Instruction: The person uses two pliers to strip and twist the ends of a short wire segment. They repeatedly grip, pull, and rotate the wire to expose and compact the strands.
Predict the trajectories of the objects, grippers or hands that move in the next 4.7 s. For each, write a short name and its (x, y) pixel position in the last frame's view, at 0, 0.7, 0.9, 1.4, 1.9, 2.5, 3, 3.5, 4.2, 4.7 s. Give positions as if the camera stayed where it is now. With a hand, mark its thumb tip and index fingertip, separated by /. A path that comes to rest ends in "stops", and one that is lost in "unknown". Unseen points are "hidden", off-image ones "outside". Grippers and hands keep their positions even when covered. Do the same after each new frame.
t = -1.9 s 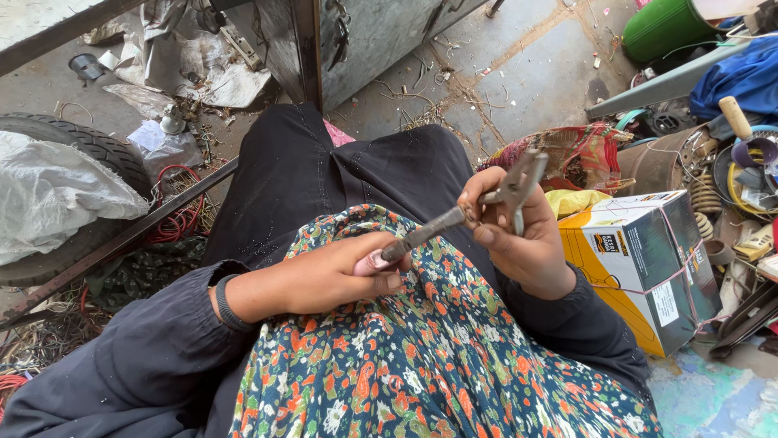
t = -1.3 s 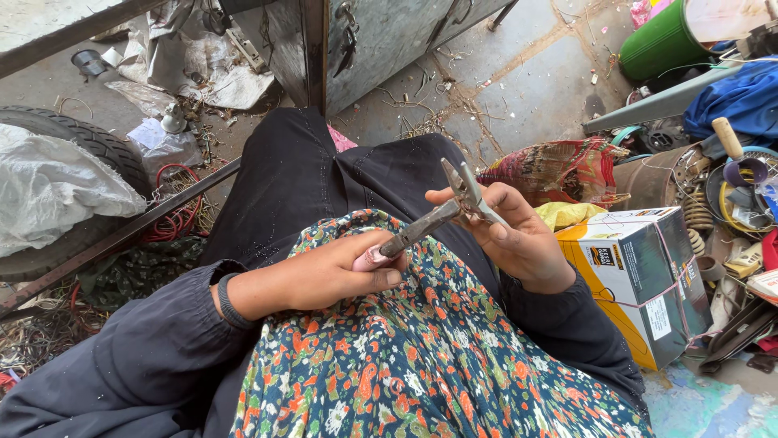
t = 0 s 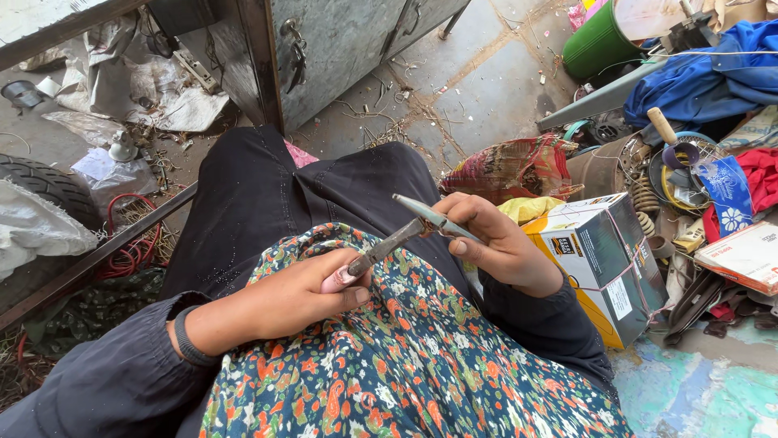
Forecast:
silver long-nose pliers: (445, 224) (446, 227) (466, 192) (483, 200) (461, 213) (466, 220) (459, 199) (467, 224) (454, 236) (467, 240)
small metal piece with copper wire: (427, 225) (429, 232) (428, 233) (427, 233) (429, 229) (431, 232) (432, 229) (435, 227) (436, 231) (440, 242)
left hand: (366, 298)/(359, 291) (365, 304)/(359, 300) (364, 305)/(359, 300) (365, 305)/(359, 300) (367, 300)/(359, 298) (365, 304)/(362, 297) (366, 303)/(362, 298) (369, 302)/(366, 293) (368, 304)/(364, 301) (367, 312)/(365, 306)
right hand: (452, 247)/(446, 234) (442, 246)/(454, 226) (486, 215)/(470, 210) (494, 189)/(463, 218) (474, 240)/(452, 211) (456, 250)/(459, 222) (450, 208)/(422, 201) (471, 246)/(428, 210) (445, 264)/(425, 207) (466, 247)/(425, 228)

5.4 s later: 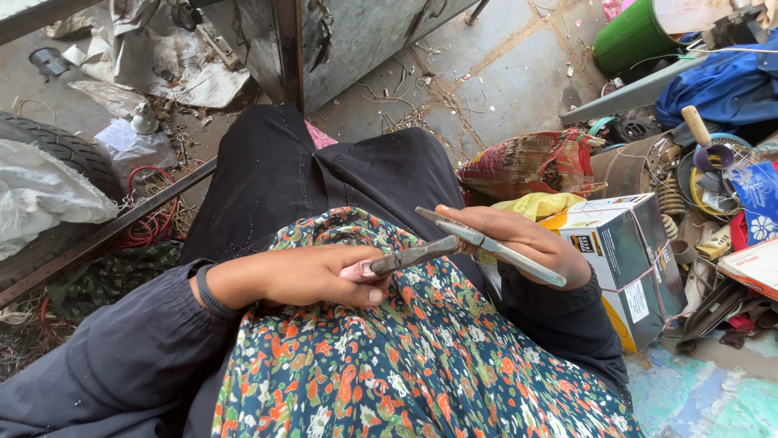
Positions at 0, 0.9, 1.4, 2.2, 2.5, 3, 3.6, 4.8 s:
dark pliers with pink handles: (385, 264) (376, 253) (373, 248) (383, 238) (384, 240) (384, 259) (372, 271) (388, 263)
silver long-nose pliers: (486, 243) (461, 237) (453, 226) (477, 221) (479, 214) (472, 242) (466, 261) (463, 232)
small metal piece with copper wire: (462, 243) (442, 225) (438, 216) (453, 200) (455, 199) (458, 231) (438, 257) hidden
left hand: (381, 302)/(375, 298) (372, 289)/(371, 289) (371, 283)/(370, 282) (381, 276)/(365, 274) (382, 279)/(365, 274) (380, 299)/(375, 291) (380, 302)/(368, 289) (389, 296)/(363, 284)
right hand: (491, 244)/(448, 209) (481, 244)/(452, 232) (470, 225)/(463, 207) (486, 214)/(462, 202) (485, 209)/(464, 199) (481, 243)/(448, 206) (470, 281)/(452, 233) (480, 227)/(479, 204)

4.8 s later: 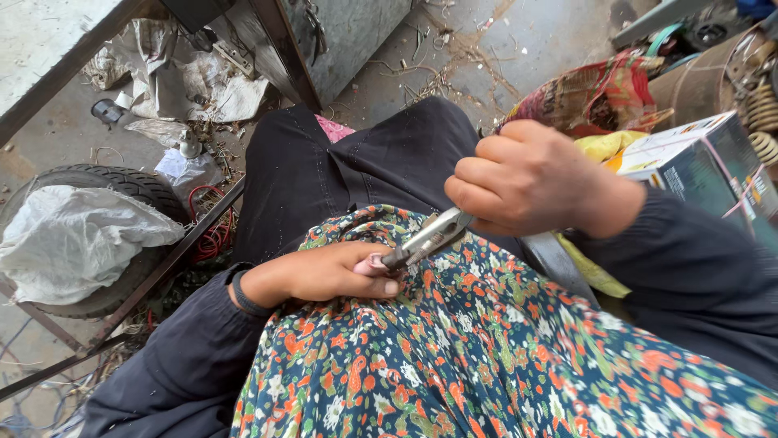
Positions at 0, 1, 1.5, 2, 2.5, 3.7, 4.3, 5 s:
dark pliers with pink handles: (394, 259) (367, 268) (375, 290) (379, 300) (376, 291) (379, 282) (348, 241) (359, 246)
silver long-nose pliers: (456, 221) (472, 223) (470, 264) (472, 288) (454, 284) (472, 246) (470, 201) (445, 230)
small metal piece with copper wire: hidden (451, 226) (454, 274) (455, 295) (442, 285) (461, 263) (407, 188) (425, 211)
left hand: (397, 293)/(373, 282) (360, 307)/(376, 276) (363, 326)/(378, 295) (377, 324)/(371, 310) (374, 322)/(369, 313) (382, 313)/(352, 300) (360, 267)/(357, 257) (354, 259)/(352, 236)
right hand: (474, 213)/(467, 189) (456, 244)/(447, 229) (453, 287)/(439, 248) (474, 284)/(446, 255) (449, 234)/(439, 231) (448, 241)/(441, 229) (466, 240)/(447, 209) (448, 275)/(427, 223)

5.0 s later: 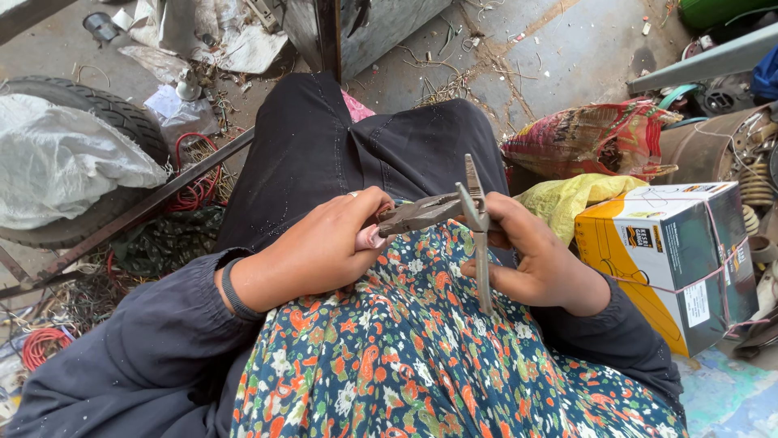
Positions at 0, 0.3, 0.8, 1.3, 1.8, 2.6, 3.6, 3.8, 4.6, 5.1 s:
dark pliers with pink handles: (391, 225) (392, 225) (387, 229) (388, 244) (367, 264) (372, 253) (400, 211) (405, 209) (415, 242) (416, 244)
silver long-nose pliers: (479, 227) (473, 230) (473, 238) (478, 253) (463, 281) (422, 245) (504, 200) (497, 196) (506, 231) (514, 242)
small metal piece with copper wire: (466, 204) (462, 210) (458, 222) (450, 241) hidden hidden (483, 181) (475, 172) (487, 235) (493, 243)
left hand: (384, 237)/(386, 214) (377, 238)/(384, 211) (371, 241)/(377, 216) (376, 245)/(382, 234) (360, 277)/(366, 270) (355, 276)/(358, 271) (409, 243)/(419, 193) (415, 237)/(419, 191) (403, 258)/(430, 218) (412, 271)/(426, 232)
right hand: (472, 272)/(464, 217) (470, 297)/(460, 209) (465, 261)/(475, 243) (477, 280)/(486, 265) (473, 300)/(470, 265) (449, 222)/(447, 211) (489, 227)/(475, 223) (481, 217)/(470, 216) (502, 253)/(491, 236) (512, 258)/(501, 244)

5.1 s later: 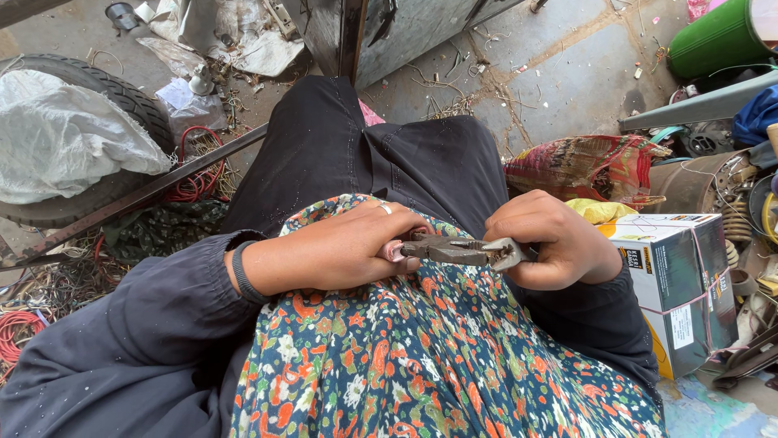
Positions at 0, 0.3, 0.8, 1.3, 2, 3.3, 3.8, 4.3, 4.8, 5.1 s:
dark pliers with pink handles: (417, 248) (415, 246) (410, 248) (389, 195) (372, 174) (402, 210) (403, 207) (408, 207) (391, 186) (367, 172)
silver long-nose pliers: (513, 252) (511, 247) (502, 254) (481, 239) (412, 269) (578, 88) (530, 114) (529, 113) (519, 111) (524, 147)
small metal piece with copper wire: (492, 252) (493, 247) (484, 255) (449, 179) (398, 112) (457, 163) (453, 164) (454, 165) (417, 134) (361, 109)
left hand: (412, 274)/(427, 237) (407, 257)/(409, 236) (396, 252)/(411, 232) (393, 210)/(396, 182) (389, 205)/(395, 200) (422, 243)/(425, 231) (425, 239)/(426, 227) (425, 240)/(444, 219) (409, 218)/(418, 209) (395, 195)/(404, 188)
right hand: (510, 267)/(501, 253) (508, 264)/(498, 249) (516, 257)/(499, 243) (482, 249)/(477, 226) (422, 282)/(407, 263) (519, 150)/(543, 106) (472, 173)/(503, 134) (474, 170)/(500, 133) (496, 147)/(496, 131) (517, 178)/(520, 165)

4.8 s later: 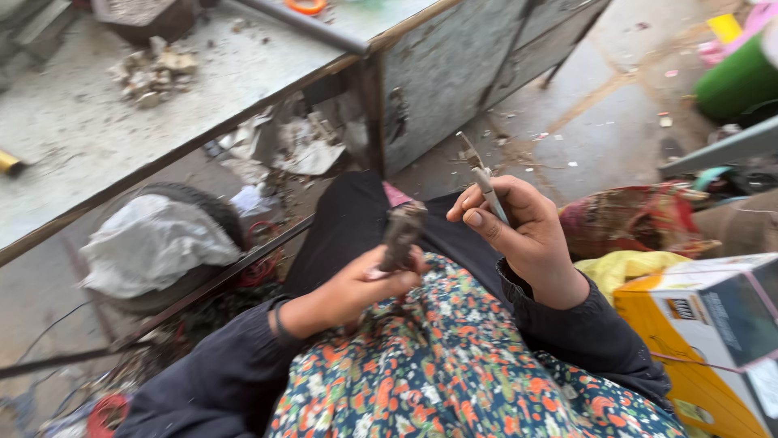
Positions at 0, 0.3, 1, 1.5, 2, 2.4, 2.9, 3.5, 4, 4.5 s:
dark pliers with pink handles: (394, 255) (370, 245) (385, 273) (386, 298) (395, 302) (397, 307) (399, 311) (398, 311) (398, 320) (392, 289)
silver long-nose pliers: (485, 185) (498, 212) (488, 231) (506, 286) (498, 282) (499, 286) (505, 291) (510, 291) (494, 291) (498, 259)
small metal piece with copper wire: (411, 211) (361, 198) (404, 237) (444, 278) (457, 281) (457, 287) (464, 295) (462, 301) (456, 321) (444, 253)
left hand: (411, 281)/(420, 273) (394, 262)/(404, 256) (403, 296)/(413, 290) (400, 325)/(401, 315) (410, 326)/(406, 314) (411, 331)/(406, 315) (413, 334)/(399, 320) (401, 342)/(403, 332) (387, 359)/(397, 358) (407, 313)/(411, 306)
right hand: (471, 215)/(470, 202) (498, 238)/(498, 227) (506, 254)/(477, 241) (497, 311)/(484, 287) (484, 299)/(500, 289) (481, 301)/(504, 289) (481, 306)/(513, 294) (485, 302)/(525, 291) (471, 296)/(508, 277) (477, 276)/(503, 269)

